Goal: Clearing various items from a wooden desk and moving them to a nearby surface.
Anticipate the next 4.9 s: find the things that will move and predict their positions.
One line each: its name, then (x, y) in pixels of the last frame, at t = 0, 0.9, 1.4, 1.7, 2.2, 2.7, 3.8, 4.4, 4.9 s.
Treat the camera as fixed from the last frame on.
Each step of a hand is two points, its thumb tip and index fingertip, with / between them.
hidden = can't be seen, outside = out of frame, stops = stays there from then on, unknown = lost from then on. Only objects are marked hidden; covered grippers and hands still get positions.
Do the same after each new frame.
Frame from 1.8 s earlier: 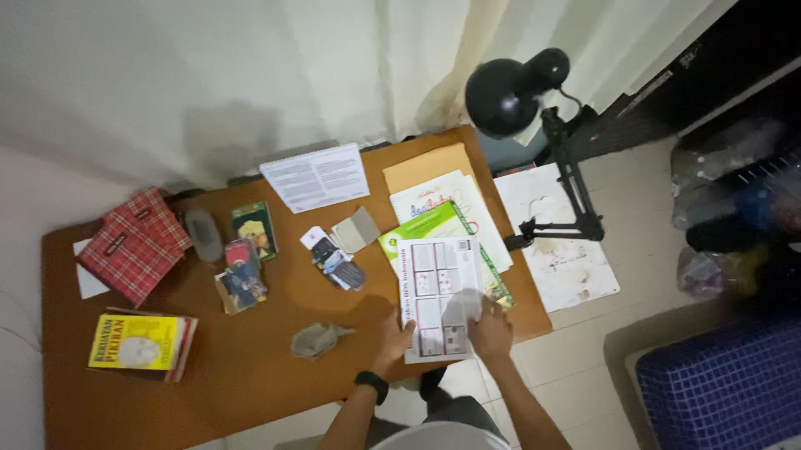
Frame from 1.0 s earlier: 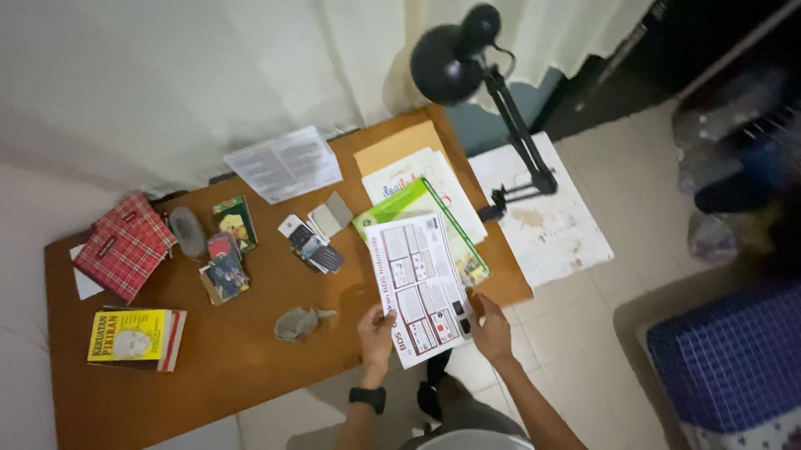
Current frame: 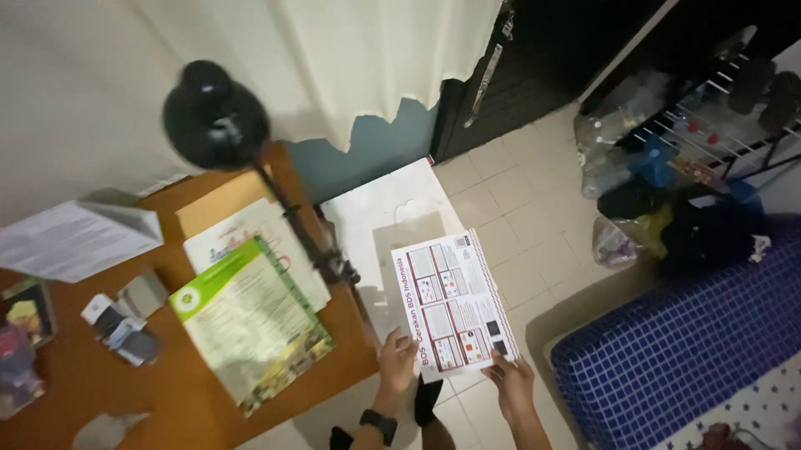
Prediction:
white brochure with red-outlined panels: (453, 304) (453, 265) (434, 274) stops
green and white brochure: (250, 325) (250, 325) (250, 325) (250, 325) (253, 323) (262, 317) (263, 338) (334, 396) (441, 331)
left hand: (415, 341)/(403, 327) (439, 336)/(431, 323) (344, 369)/(339, 359) (261, 407)/(261, 388) (251, 389)/(245, 371) (261, 370)/(257, 360) (224, 392)/(227, 384) (270, 437)/(277, 424) (397, 359)/(398, 349)
right hand: (496, 353)/(493, 353) (504, 296)/(493, 295) (391, 352)/(390, 344) (304, 384)/(307, 367) (301, 369)/(312, 353) (305, 348)/(319, 322) (311, 371)/(321, 359) outside/(390, 446) (466, 396)/(473, 384)

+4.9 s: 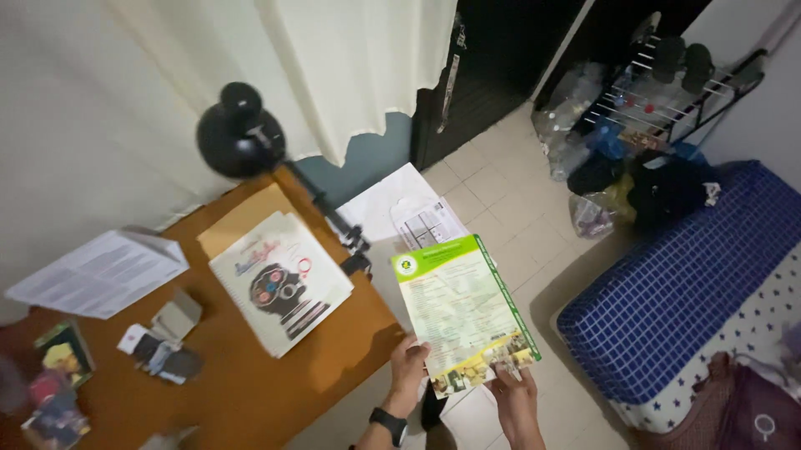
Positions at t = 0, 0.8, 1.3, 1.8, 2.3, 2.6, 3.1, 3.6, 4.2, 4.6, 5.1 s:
green and white brochure: (463, 315) (454, 261) (452, 253) stops
spiral book with head illustration: (278, 285) (278, 285) (278, 285) (278, 285) (278, 285) (277, 287) (272, 277) (272, 284) (305, 371) (396, 382) (468, 271)
left hand: (428, 344)/(427, 337) (441, 318)/(437, 310) (439, 333)/(440, 328) (334, 379)/(336, 374) (287, 358)/(281, 355) (292, 334)/(288, 327) (286, 330)/(280, 322) (281, 328)/(275, 324) (286, 417)/(283, 406) (360, 416)/(358, 405) (440, 312)/(434, 305)
right hand: (500, 366)/(503, 356) (485, 289)/(493, 284) (483, 313)/(483, 305) (381, 369)/(378, 364) (308, 353)/(308, 341) (319, 323)/(320, 299) (305, 319)/(310, 295) (325, 308)/(328, 288) (373, 385)/(375, 368) (450, 419)/(452, 400) (502, 315)/(501, 308)

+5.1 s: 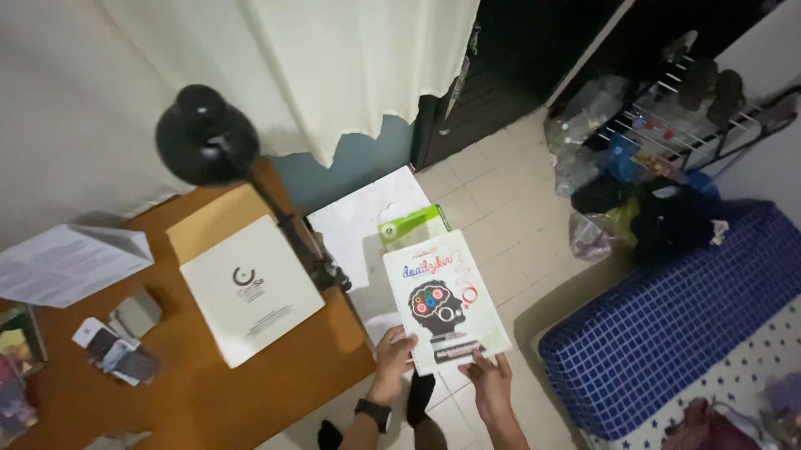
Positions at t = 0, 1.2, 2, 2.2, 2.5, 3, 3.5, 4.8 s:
spiral book with head illustration: (446, 301) (415, 264) (415, 264) (415, 264) (415, 264) (415, 264) (415, 264) hidden
white folder with round logo: (252, 291) (252, 291) (257, 294) (260, 301) (256, 315) (371, 345) (451, 308) (426, 271)
left hand: (413, 339)/(408, 329) (305, 352)/(300, 345) (260, 357)/(248, 346) (252, 360)/(240, 349) (247, 364)/(249, 358) (318, 373)/(325, 370) (406, 329)/(403, 320) (332, 363)/(334, 355)
right hand: (477, 351)/(478, 341) (399, 340)/(398, 332) (315, 322)/(332, 302) (317, 326)/(326, 318) (320, 344)/(324, 337) (430, 384)/(434, 378) (493, 352)/(495, 341) (429, 337)/(427, 330)

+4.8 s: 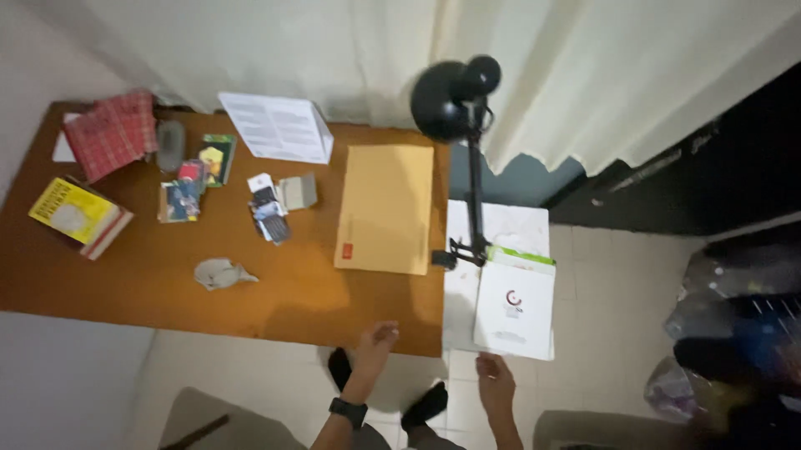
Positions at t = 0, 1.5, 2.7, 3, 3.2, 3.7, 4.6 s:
tan Daihatsu envelope: (386, 209) (364, 206) (346, 226) (327, 200) (363, 179) (490, 238) (577, 315)
left hand: (394, 331)/(397, 325) (336, 258)/(341, 253) (307, 269)/(313, 259) (291, 268)/(293, 249) (303, 256)/(308, 228) (371, 274)/(398, 243) (503, 312)/(515, 287)
right hand: (481, 363)/(481, 356) (400, 260)/(405, 263) (377, 266)/(377, 256) (369, 287)/(375, 281) (394, 302)/(407, 294) (486, 380)/(503, 377) (605, 429)/(614, 424)

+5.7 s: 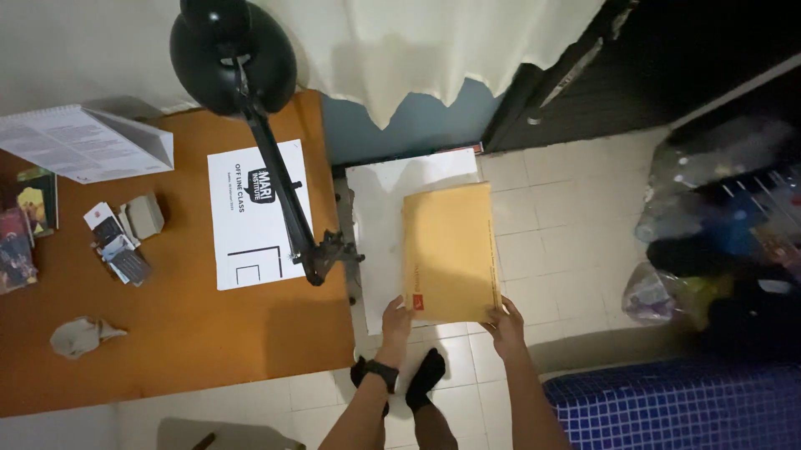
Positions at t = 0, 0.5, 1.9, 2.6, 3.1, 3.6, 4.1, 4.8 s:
tan Daihatsu envelope: (451, 254) (445, 252) (454, 206) stops
white papers with black MARI logo: (259, 214) (259, 214) (267, 222) (268, 234) (265, 246) (229, 325) (395, 335) (483, 393)
left hand: (414, 305)/(402, 292) (414, 333)/(413, 319) (259, 276)/(247, 268) (246, 280)/(242, 279) (252, 297)/(251, 292) (175, 297)/(186, 285) (314, 390)/(317, 388) (431, 378)/(427, 362)
right hand: (487, 307)/(492, 295) (484, 298)/(489, 293) (295, 277)/(316, 259) (308, 279)/(321, 278) (294, 290)/(299, 283) (331, 354)/(333, 351) (432, 389)/(478, 354) (541, 391)/(540, 371)

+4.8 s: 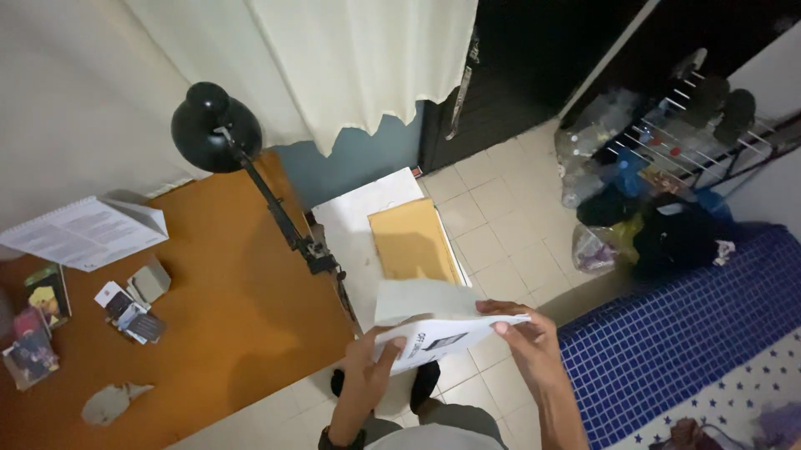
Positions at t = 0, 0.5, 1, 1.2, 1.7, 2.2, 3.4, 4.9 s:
white papers with black MARI logo: (438, 328) (444, 330) (429, 305) (428, 298) (411, 258) (421, 257) (434, 261) (434, 261)
white spiral desk calendar: (84, 233) (84, 233) (84, 233) (84, 233) (84, 233) (84, 233) (84, 233) (79, 214)
left hand: (403, 339)/(399, 332) (406, 326)/(377, 281) (391, 289)/(397, 288) (390, 282)/(393, 284) (396, 319)/(380, 306) (403, 338)/(399, 329) outside (38, 229)/(24, 219)
right hand: (491, 328)/(488, 314) (490, 324)/(483, 323) (469, 297)/(471, 299) (462, 319)/(463, 307) (438, 272)/(439, 261) (456, 275)/(463, 268) (204, 426)/(201, 418) (121, 217)/(122, 209)

